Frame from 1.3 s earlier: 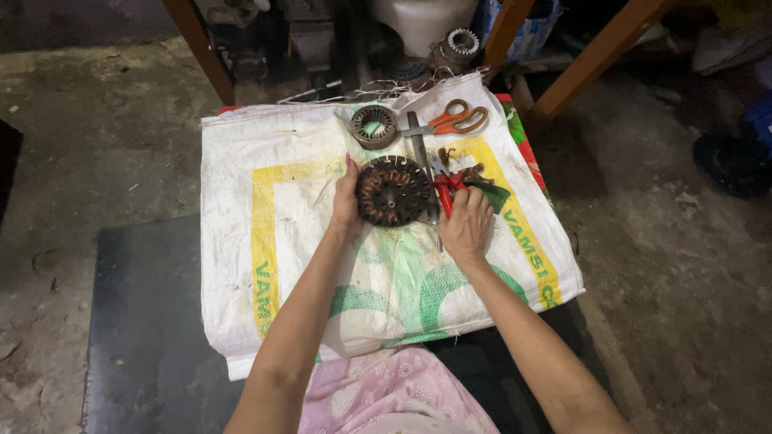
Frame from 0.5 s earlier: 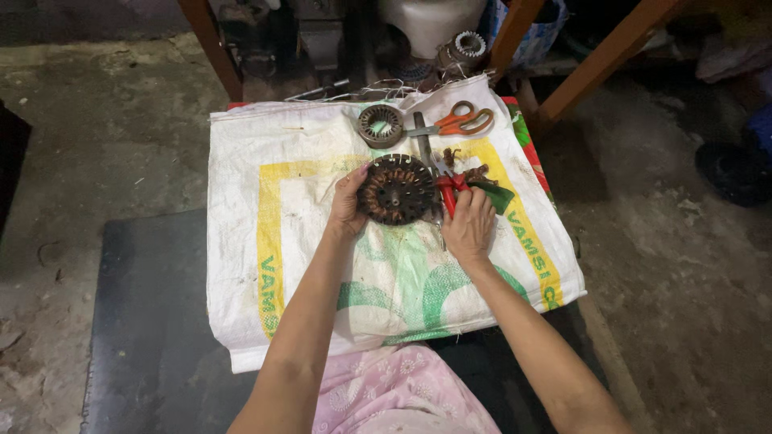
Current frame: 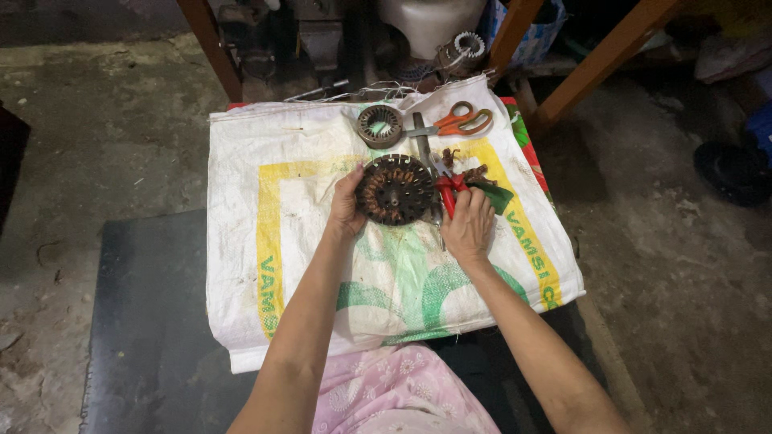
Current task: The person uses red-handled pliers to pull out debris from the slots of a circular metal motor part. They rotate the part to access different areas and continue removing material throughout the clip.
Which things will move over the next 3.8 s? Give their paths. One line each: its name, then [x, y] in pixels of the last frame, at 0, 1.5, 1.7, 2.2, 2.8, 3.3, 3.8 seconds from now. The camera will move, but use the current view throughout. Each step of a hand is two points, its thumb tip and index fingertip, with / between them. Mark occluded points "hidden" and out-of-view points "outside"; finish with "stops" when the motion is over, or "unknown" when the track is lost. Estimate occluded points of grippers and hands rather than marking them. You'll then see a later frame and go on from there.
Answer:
round metal motor stator with copper windings and shaft: [394, 189] [397, 189] [401, 188] [410, 183] [405, 166] [411, 185] [415, 194]
left hand: [360, 167]/[374, 168] [361, 163]/[377, 166] [362, 164]/[382, 173] [401, 164]/[398, 161] [426, 155]/[408, 129] [432, 202]/[416, 180] [417, 163]/[409, 153]

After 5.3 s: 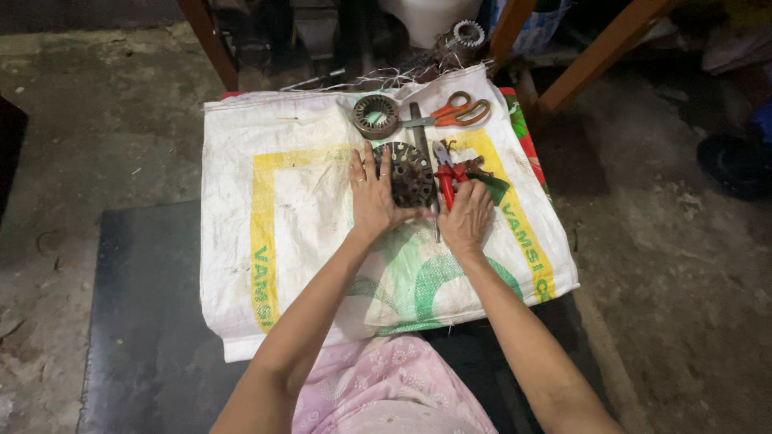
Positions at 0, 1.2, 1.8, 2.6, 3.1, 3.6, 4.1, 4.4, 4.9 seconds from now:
red-handled pliers: [451, 174] [447, 180] [443, 177] [441, 179] [445, 187] [448, 192] [452, 193] [450, 194] [447, 183]
left hand: [429, 216]/[382, 144] [404, 215]/[382, 155] stops
right hand: [439, 196]/[459, 188] [464, 200]/[465, 186] [464, 199]/[465, 181] [460, 202]/[466, 184] [464, 208]/[466, 196] [453, 214]/[467, 214] [461, 219]/[474, 202] [476, 212]/[476, 201] [474, 198]/[478, 187]

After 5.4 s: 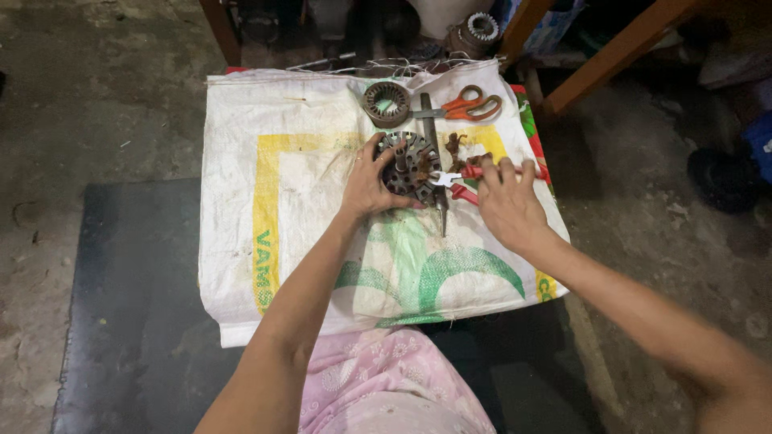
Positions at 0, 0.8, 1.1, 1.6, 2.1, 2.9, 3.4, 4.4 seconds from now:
red-handled pliers: [464, 182] [461, 198] [460, 198] [463, 200] [459, 203] [455, 209] [467, 203] [466, 186]
right hand: [490, 204]/[494, 189] [463, 204]/[470, 222] [467, 196]/[471, 218] [472, 225]/[467, 221] [459, 235]/[480, 229] [466, 231]/[475, 222] [470, 218]/[473, 223] [476, 204]/[479, 207]

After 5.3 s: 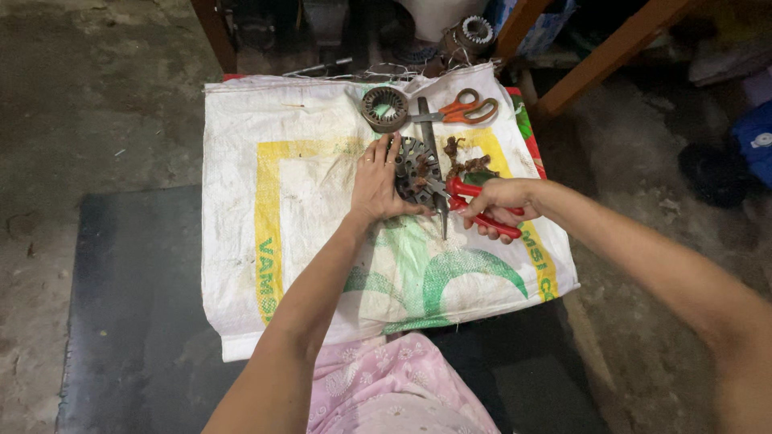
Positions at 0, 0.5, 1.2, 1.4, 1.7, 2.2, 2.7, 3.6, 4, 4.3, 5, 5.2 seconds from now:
red-handled pliers: [460, 195] [460, 205] [454, 205] [452, 208] [452, 210] [454, 210] [455, 206] [463, 191] [462, 188] [461, 194] [458, 203] [457, 206]
right hand: [464, 216]/[470, 227] [471, 235]/[474, 232] [475, 232]/[479, 228] [476, 237]/[476, 227] [477, 240]/[478, 228] [473, 231]/[481, 219] [474, 235]/[469, 230] [491, 216]/[485, 218] [480, 206]/[470, 207] [472, 205]/[470, 216] [480, 229]/[481, 218] [486, 229]/[486, 208]

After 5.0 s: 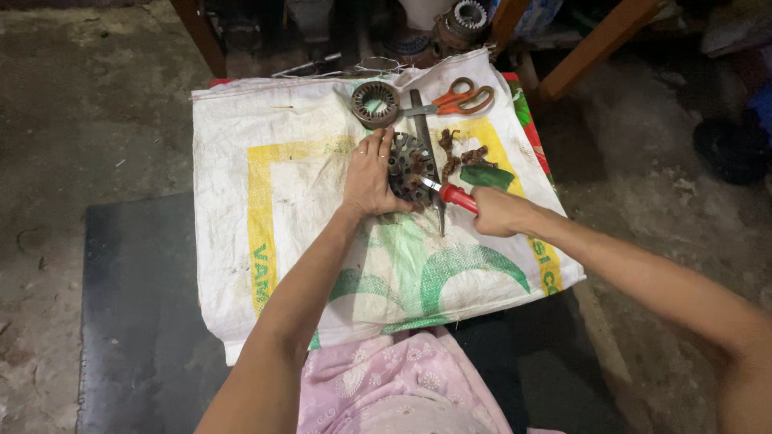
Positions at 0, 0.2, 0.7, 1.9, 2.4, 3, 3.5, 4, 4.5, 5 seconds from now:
red-handled pliers: [455, 195] [454, 198] [452, 196] [457, 187] [458, 181] [459, 186] [462, 195] [465, 181] [460, 183] [456, 177]
right hand: [479, 221]/[480, 210] [485, 221]/[484, 199] [472, 215]/[479, 197] [483, 216]/[470, 212] [482, 209]/[478, 205] [483, 209]/[480, 201] [483, 224]/[463, 217] [498, 209]/[477, 206] [493, 210]/[474, 204] [486, 201]/[468, 194]

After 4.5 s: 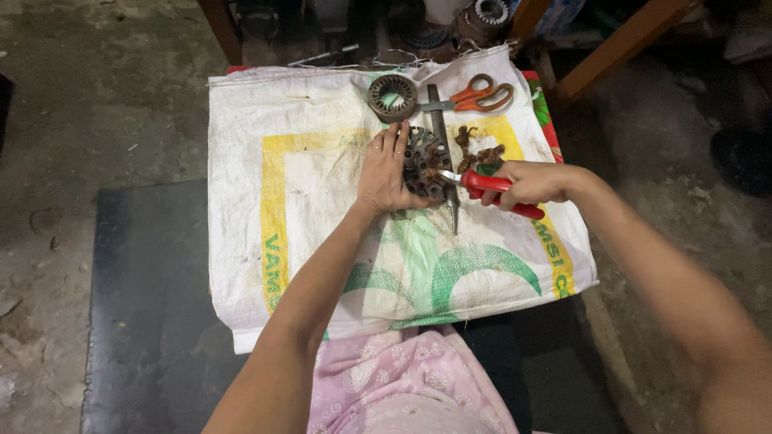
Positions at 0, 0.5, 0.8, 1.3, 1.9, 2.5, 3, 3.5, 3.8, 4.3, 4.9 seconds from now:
red-handled pliers: [475, 183] [472, 177] [472, 179] [471, 186] [470, 196] [464, 202] [461, 200] [469, 204] stops
left hand: [437, 203]/[399, 120] [435, 204]/[401, 121] [436, 204]/[404, 122] [438, 213]/[409, 120] stops
right hand: [507, 212]/[488, 206] [501, 203]/[483, 195] [488, 199]/[487, 196] [486, 212]/[486, 210] [494, 221]/[493, 215] [496, 233]/[492, 217] [488, 231]/[482, 221] [486, 236]/[478, 228] [490, 234]/[491, 222] stops

